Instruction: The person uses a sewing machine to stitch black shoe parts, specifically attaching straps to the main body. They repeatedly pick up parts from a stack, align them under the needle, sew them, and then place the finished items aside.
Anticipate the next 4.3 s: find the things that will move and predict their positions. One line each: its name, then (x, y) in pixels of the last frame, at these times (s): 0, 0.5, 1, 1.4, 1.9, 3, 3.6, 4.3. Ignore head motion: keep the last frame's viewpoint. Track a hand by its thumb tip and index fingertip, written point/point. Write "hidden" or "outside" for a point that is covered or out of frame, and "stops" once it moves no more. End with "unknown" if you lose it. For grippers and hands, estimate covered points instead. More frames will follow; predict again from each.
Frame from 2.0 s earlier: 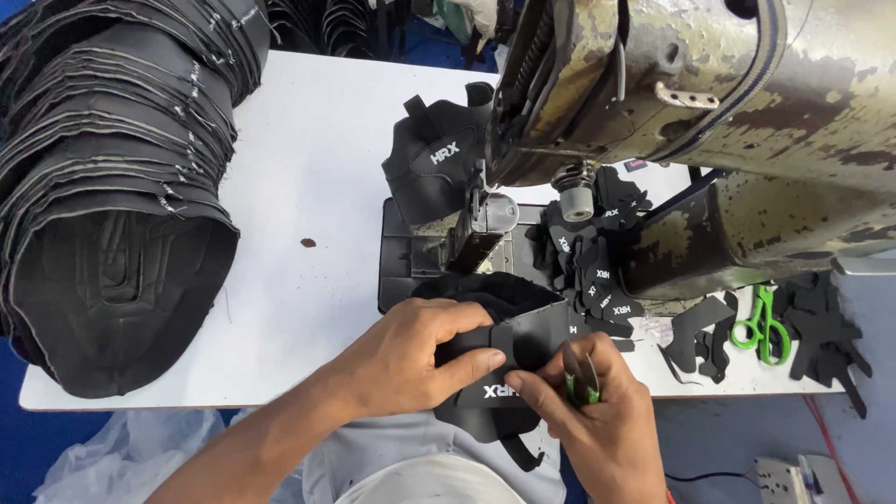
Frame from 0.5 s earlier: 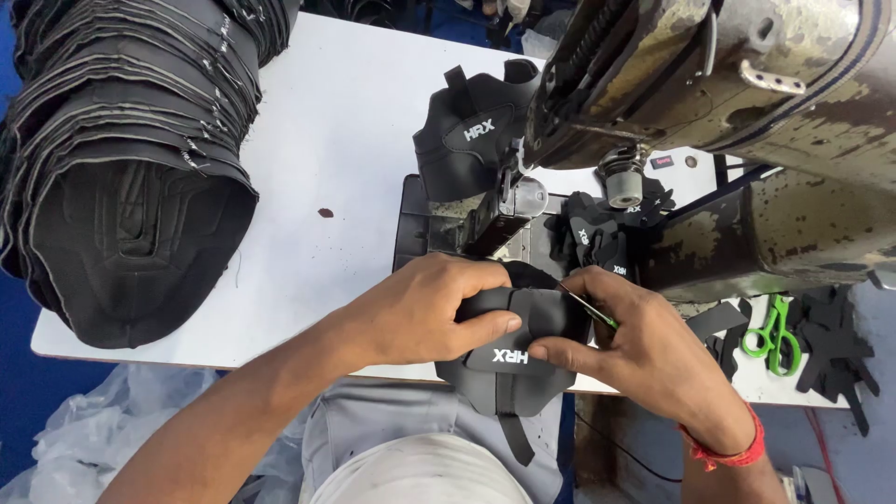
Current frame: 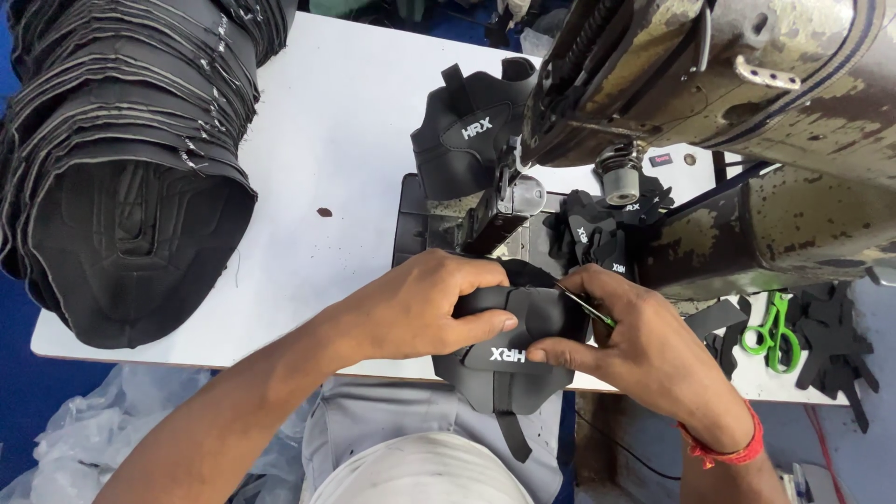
black HRX shoe upper with strap: (505, 340) (513, 352) (511, 366) (502, 341) (505, 327) (497, 256) (499, 238) (501, 221)
green-handled thread snips: (588, 308) (594, 319) (596, 334) (582, 312) (584, 296) (570, 221) (586, 207) hidden
left hand: (507, 327)/(499, 308) (510, 337)/(501, 320) (508, 354)/(503, 329) (499, 328)/(493, 316) (498, 312)/(495, 299) (493, 231)/(487, 237) (497, 217)/(498, 221) (485, 157)/(473, 138)
right hand: (528, 356)/(560, 291) (537, 366)/(566, 312) (545, 383)/(572, 329) (529, 354)/(562, 290) (529, 337)/(566, 278) (524, 258)/(550, 204) (538, 241)/(537, 219) (530, 223)/(546, 216)

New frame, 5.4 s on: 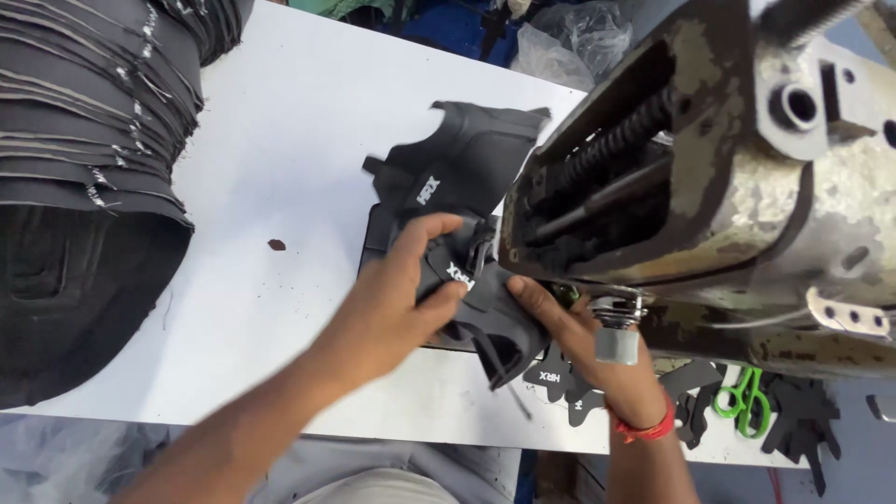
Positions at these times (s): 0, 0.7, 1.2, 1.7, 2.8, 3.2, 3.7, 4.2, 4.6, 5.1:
black HRX shoe upper with strap: (469, 291) (464, 263) (435, 256) (449, 260) (405, 307) (393, 308) (447, 304) (447, 307) (444, 312) (440, 319)
black HRX shoe upper with strap: (455, 165) (455, 165) (455, 165) (455, 165) (329, 151) (323, 67) outside hidden hidden hidden
green-handled thread snips: (566, 291) (559, 306) (554, 315) (561, 318) (427, 310) (501, 319) (569, 327) (570, 353) (554, 366) (532, 308)
left hand: (461, 284)/(451, 216) (457, 246)/(471, 199) (445, 268)/(419, 214) (411, 221)/(412, 191) (288, 258)/(265, 245) (230, 174)/(187, 112) (412, 354)/(444, 253) (415, 337)/(441, 260) (429, 309)/(437, 271) (429, 298)/(425, 271)
right hand: (513, 288)/(517, 265) (532, 280)/(513, 259) (527, 312)/(520, 283) (523, 297)/(531, 278) (394, 324)/(448, 303) (365, 296)/(424, 287) (528, 324)/(518, 311) (537, 330)/(526, 314) (549, 310)/(555, 311) (490, 306)/(472, 299)

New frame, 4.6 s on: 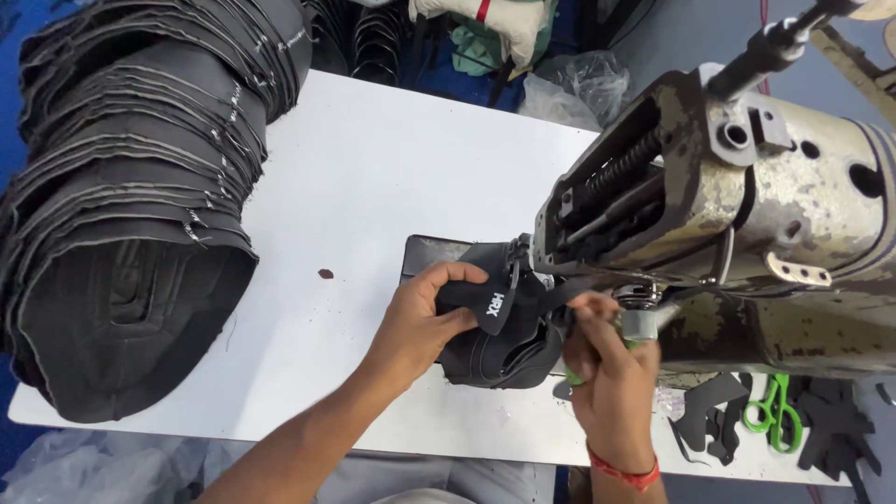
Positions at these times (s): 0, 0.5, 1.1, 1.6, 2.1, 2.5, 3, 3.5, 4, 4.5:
green-handled thread snips: (595, 357) (573, 308) (550, 307) (556, 311) (565, 306) (567, 302) (569, 304) (598, 358) (596, 309) hidden
left hand: (484, 314)/(488, 283) (483, 305)/(478, 283) (488, 291)/(471, 287) (487, 288)/(479, 291) (485, 306)/(477, 289) (487, 300)/(478, 290) (496, 305)/(476, 287) stops
right hand: (586, 310)/(591, 310) (536, 307)/(520, 304) (514, 333)/(518, 322) (514, 318)/(531, 316) (526, 314)/(519, 303) (526, 307)/(531, 306) (526, 308)/(527, 304) (599, 296)/(579, 302) (544, 305)/(545, 306) (589, 290)/(573, 290)

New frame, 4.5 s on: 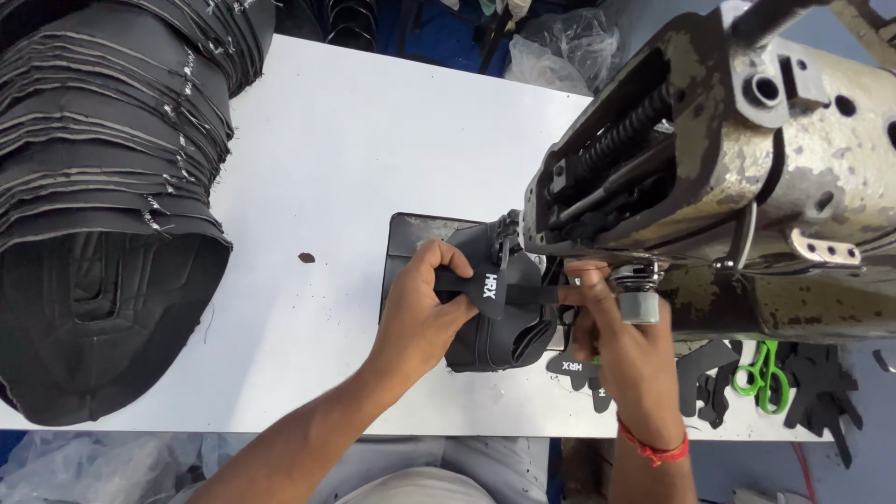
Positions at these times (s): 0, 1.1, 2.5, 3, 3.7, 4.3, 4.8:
black HRX shoe upper with strap: (491, 298) (489, 298) (486, 275) (476, 266) (482, 261) (479, 242) (473, 236)
green-handled thread snips: hidden (575, 285) (570, 277) (567, 271) (532, 379) (529, 347) (544, 326)
left hand: (491, 293)/(465, 277) (492, 291)/(463, 276) (486, 259)/(486, 252) (478, 241)/(472, 243) (490, 277)/(474, 223) (487, 255)/(471, 203) (488, 249)/(459, 201)
right hand: (583, 274)/(567, 273) (522, 291)/(537, 264) (529, 272)/(529, 273) (537, 280)/(527, 260) (499, 348)/(510, 306) (504, 318)/(513, 275) (518, 303)/(523, 262)

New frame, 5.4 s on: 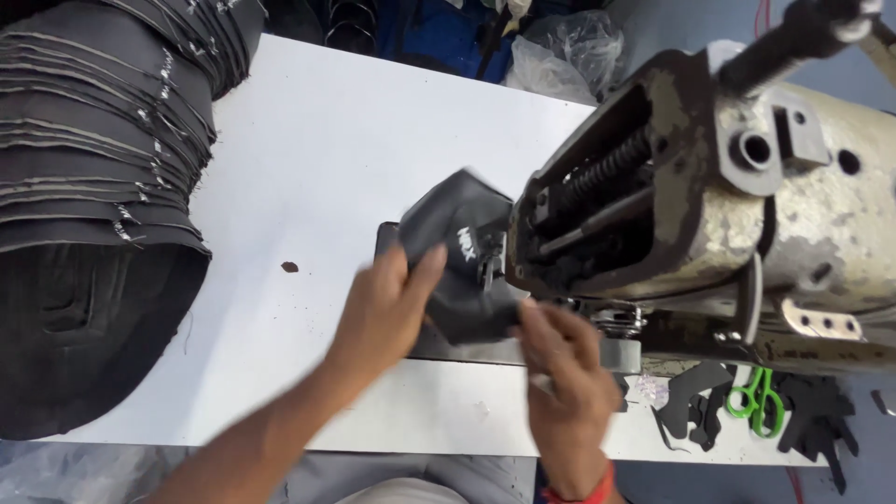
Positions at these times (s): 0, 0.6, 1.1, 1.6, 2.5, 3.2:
black HRX shoe upper with strap: (462, 256) (458, 297) (456, 297) (468, 281) (473, 267) (480, 237)
green-handled thread snips: (543, 378) (518, 380) (511, 360) (530, 325) (538, 352) (503, 395)
left hand: (446, 266)/(429, 300) (454, 300)/(449, 265) (463, 300)/(464, 263) (463, 302)/(460, 255) (499, 256)/(508, 231) (535, 183)/(506, 187)
right hand: (519, 341)/(526, 299) (515, 344)/(502, 300) (523, 335)/(507, 286) (534, 306)/(514, 276) (543, 329)/(537, 295) (509, 412)/(499, 382)

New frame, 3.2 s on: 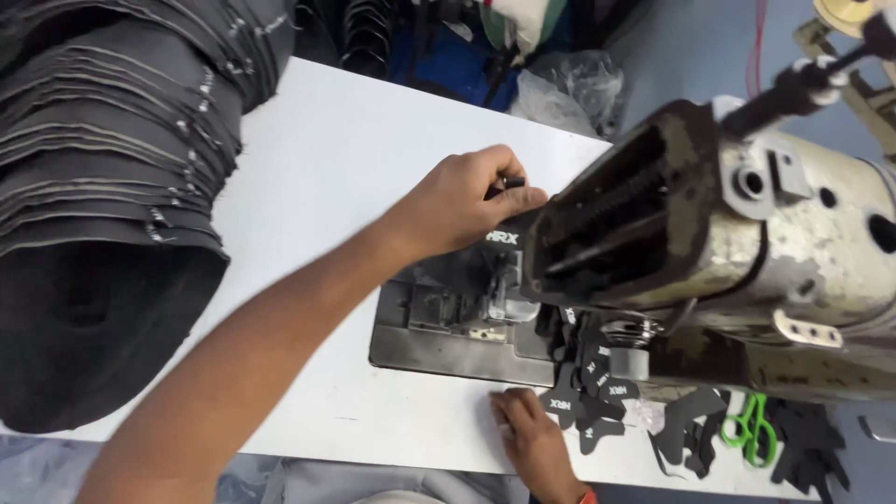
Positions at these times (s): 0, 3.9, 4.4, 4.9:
black HRX shoe upper with strap: (483, 249) (509, 304) stops
green-handled thread snips: (501, 406) hidden (526, 424) (514, 441)

